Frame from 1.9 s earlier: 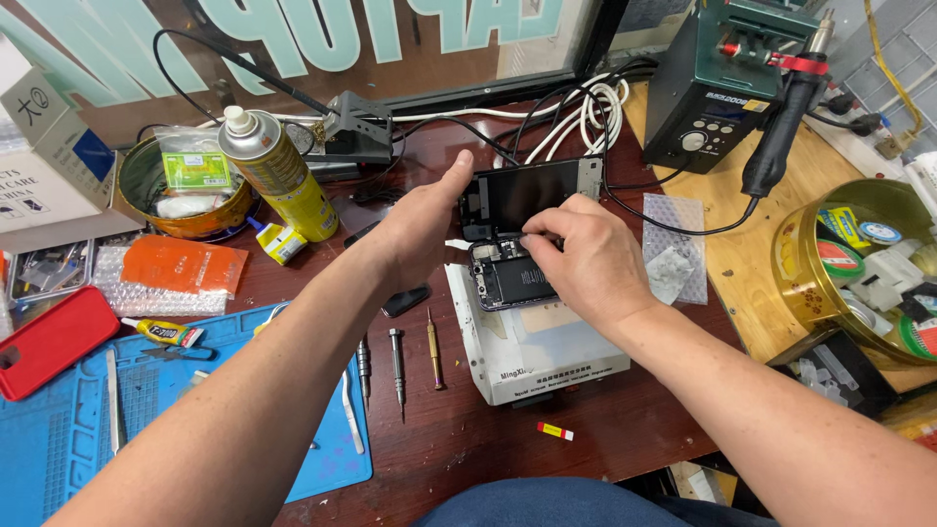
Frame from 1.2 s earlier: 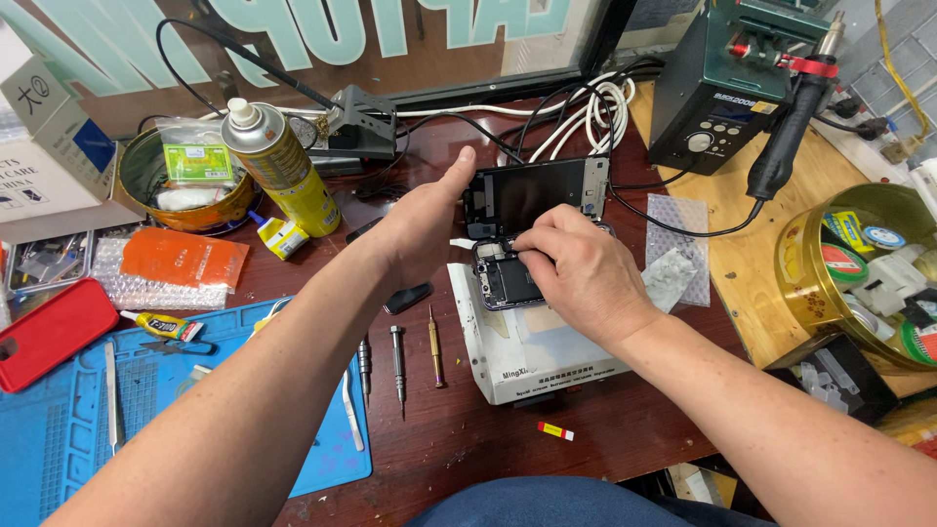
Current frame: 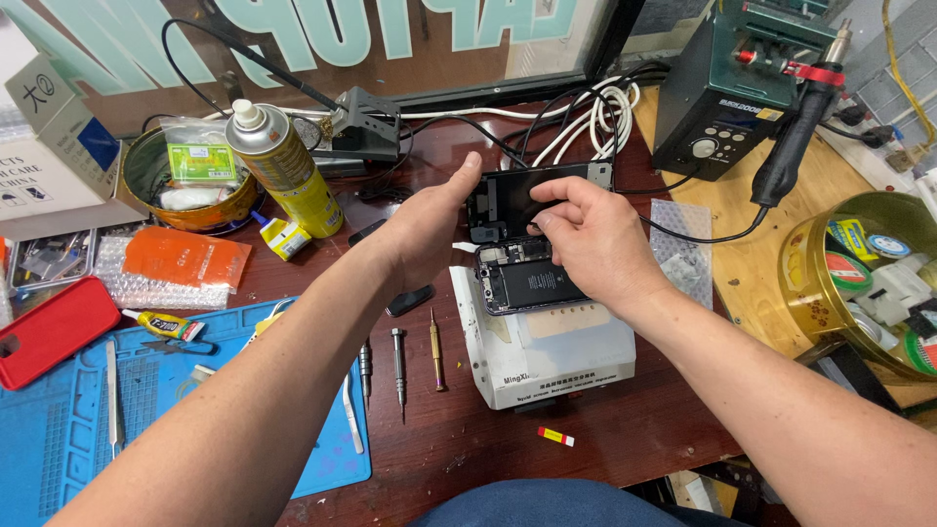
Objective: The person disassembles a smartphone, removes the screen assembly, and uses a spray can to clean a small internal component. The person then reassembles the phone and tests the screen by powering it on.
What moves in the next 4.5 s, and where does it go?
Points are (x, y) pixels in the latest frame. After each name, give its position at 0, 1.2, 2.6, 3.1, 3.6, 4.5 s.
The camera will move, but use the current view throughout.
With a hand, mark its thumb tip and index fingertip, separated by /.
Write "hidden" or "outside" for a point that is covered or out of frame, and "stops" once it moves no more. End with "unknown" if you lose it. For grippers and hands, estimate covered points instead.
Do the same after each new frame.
left hand: (472, 157)/(508, 197) (482, 167)/(512, 198) (488, 180)/(515, 208) stops
right hand: (542, 216)/(535, 197) (585, 254)/(585, 245) (585, 261)/(580, 242) (564, 254)/(566, 248) (559, 255)/(560, 251) (568, 238)/(571, 243)

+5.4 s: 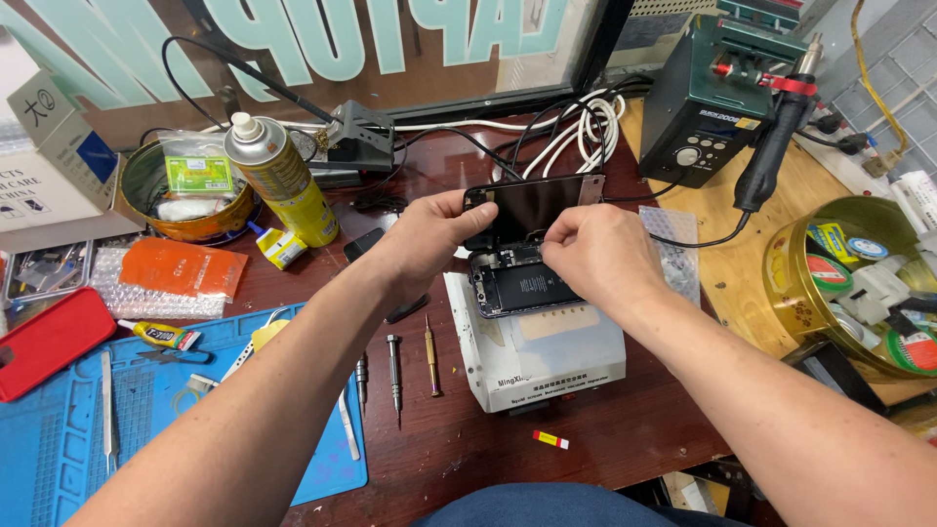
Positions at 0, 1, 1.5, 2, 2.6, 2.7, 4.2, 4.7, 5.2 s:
black phone screen assembly: (533, 206) (529, 207) (529, 205) (527, 207) (528, 202) (528, 204) (526, 207) (523, 204) (487, 185)
left hand: (494, 208)/(504, 219) (494, 206)/(503, 220) (494, 204)/(501, 219) (494, 207)/(502, 221) (489, 202)/(498, 219) (491, 204)/(501, 218) (498, 209)/(509, 220) (490, 203)/(502, 217) (449, 190)/(460, 199)
right hand: (552, 248)/(553, 245) (551, 247)/(548, 244) (550, 258)/(552, 253) (547, 256)/(555, 249) (560, 242)/(563, 239) (555, 244)/(557, 240) (541, 261)/(558, 255) (597, 214)/(598, 217) (572, 266)/(561, 216)

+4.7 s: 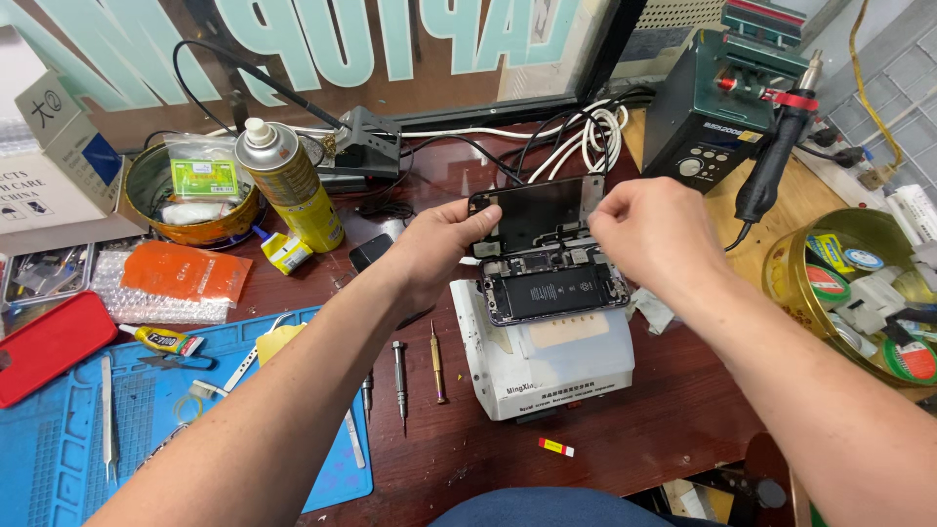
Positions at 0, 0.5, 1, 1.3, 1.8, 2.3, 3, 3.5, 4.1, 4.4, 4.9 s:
black phone screen assembly: (536, 212) (499, 193) (499, 196) (502, 198) (499, 196) (486, 145) (730, 223) (750, 370) stops
opened phone body with battery: (553, 284) (553, 284) (553, 284) (553, 284) (553, 284) (553, 284) (553, 284) (553, 284) (549, 291) (551, 288) (545, 249)
left hand: (496, 210)/(506, 224) (454, 197)/(465, 206) (454, 200)/(467, 205) (456, 200)/(471, 206) (456, 201)/(471, 205) (433, 136)/(447, 150) (535, 174)/(538, 189) (454, 273)/(457, 270) (478, 311)/(493, 311) (473, 303)/(486, 305) (438, 239)/(481, 255)
right hand: (601, 222)/(601, 226) (576, 274)/(565, 224) (570, 271)/(560, 228) (569, 272)/(552, 228) (572, 273)/(563, 229) (617, 144)/(609, 131) (753, 251)/(738, 245) (727, 319)/(740, 323) (576, 332)/(542, 236) (583, 337)/(539, 234) (575, 302)/(565, 190)

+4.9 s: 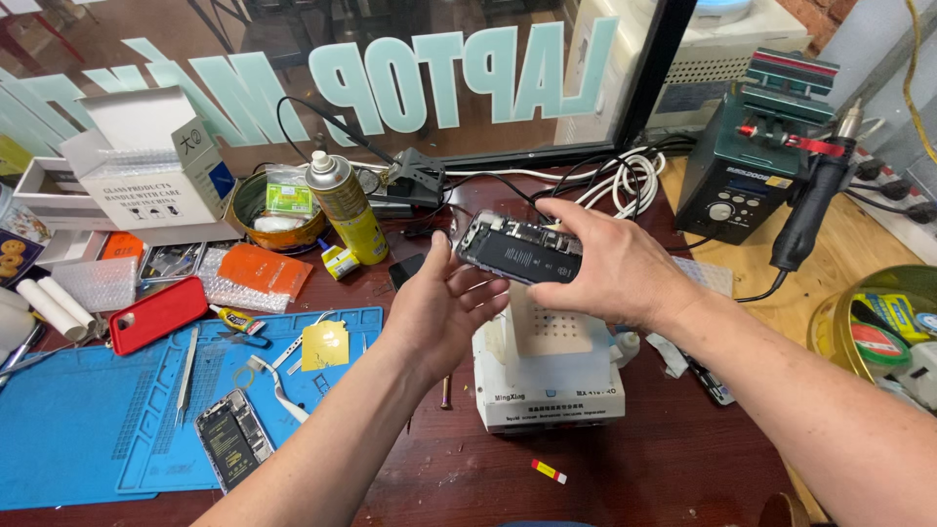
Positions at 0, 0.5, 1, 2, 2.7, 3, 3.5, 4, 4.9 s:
opened phone body with battery: (523, 252) (319, 250) (213, 252) (213, 245) (225, 246) (238, 259) (249, 252) (239, 256) (247, 253)
white toothbrush: (280, 391) (280, 391) (367, 328) (264, 145) (272, 148) (178, 183) (131, 221) (150, 223) (170, 223)
left hand: (440, 240)/(476, 257) (311, 256)/(317, 236) (185, 247)/(204, 238) (175, 228)/(204, 220) (180, 224)/(207, 222) (200, 238)/(229, 235) (213, 232)/(243, 228) (203, 237)/(232, 229) (220, 245)/(237, 236)
right hand: (541, 297)/(546, 204) (418, 206)/(423, 203) (377, 312)/(396, 295) (338, 149)/(330, 122) (344, 147)/(336, 136) (294, 204)/(266, 182) (241, 230)/(186, 199) (262, 221)/(222, 206) (266, 203)/(259, 193)

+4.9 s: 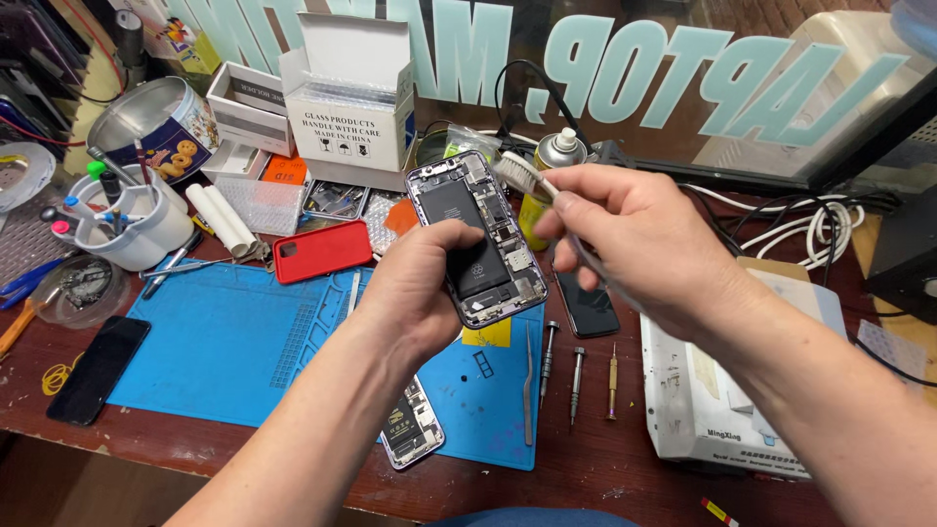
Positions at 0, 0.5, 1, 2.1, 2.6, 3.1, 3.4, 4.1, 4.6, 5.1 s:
opened phone body with battery: (477, 239) (474, 238) (472, 244) (460, 250) (448, 252) (413, 247) (386, 245) (345, 265) (451, 252) (680, 319)
white toothbrush: (571, 227) (562, 266) (563, 274) (546, 261) (536, 263) (578, 269) (583, 338) (541, 321) (555, 323) (572, 327)
left hand: (475, 229)/(485, 222) (483, 253)/(483, 221) (495, 232)/(492, 223) (470, 241)/(462, 229) (456, 245)/(443, 234) (421, 230)/(417, 227) (382, 229)/(387, 225) (349, 265)/(360, 249) (452, 256)/(472, 246) (589, 257)/(619, 278)
right hand: (563, 204)/(536, 188) (544, 211)/(516, 213) (541, 217)/(519, 225) (532, 265)/(526, 248) (526, 267)/(521, 251) (561, 251)/(557, 254) (571, 297)/(569, 308) (531, 297)/(543, 290) (551, 286)/(522, 289) (786, 345)/(746, 330)

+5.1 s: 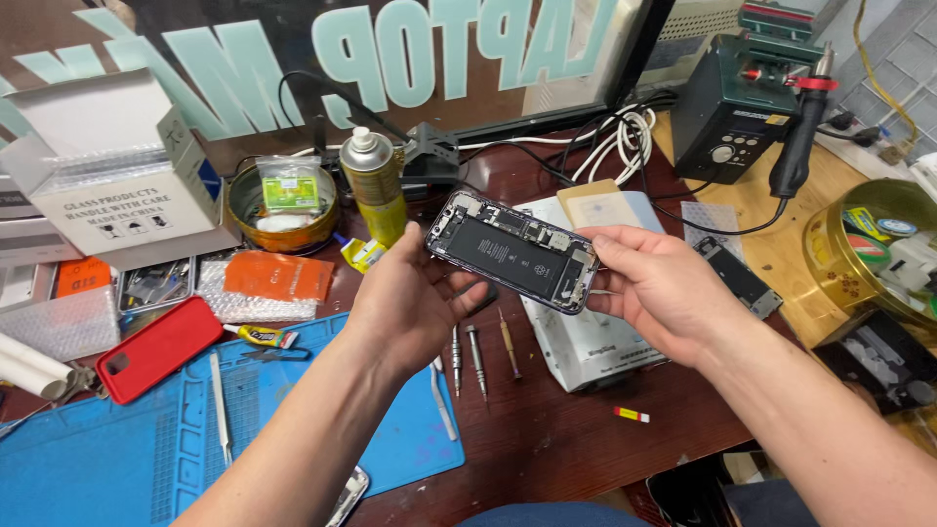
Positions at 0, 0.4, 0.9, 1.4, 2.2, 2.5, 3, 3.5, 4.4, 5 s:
black phone screen assembly: (738, 278) (738, 278) (731, 273) (757, 262) (685, 179) (678, 173) (705, 152) (699, 154) (669, 167) (672, 138)
opened phone body with battery: (511, 250) (620, 240) (619, 251) (613, 256) (658, 247) stops
left hand: (415, 224)/(452, 233) (538, 246)/(552, 244) (551, 260)/(572, 256) (545, 275)/(549, 269) (582, 141)/(614, 176) (600, 130)/(629, 165) (648, 69)/(682, 129) (642, 74)/(663, 134) (601, 146)/(640, 173) (597, 131)/(560, 146)
right hand: (601, 238)/(572, 236) (737, 226)/(731, 220) (745, 319)/(762, 256) (774, 291)/(783, 239) (755, 173)/(672, 154) (747, 193)/(675, 156) (760, 199)/(691, 151) (757, 204)/(680, 154) (740, 174)/(693, 149) (724, 135)/(674, 146)

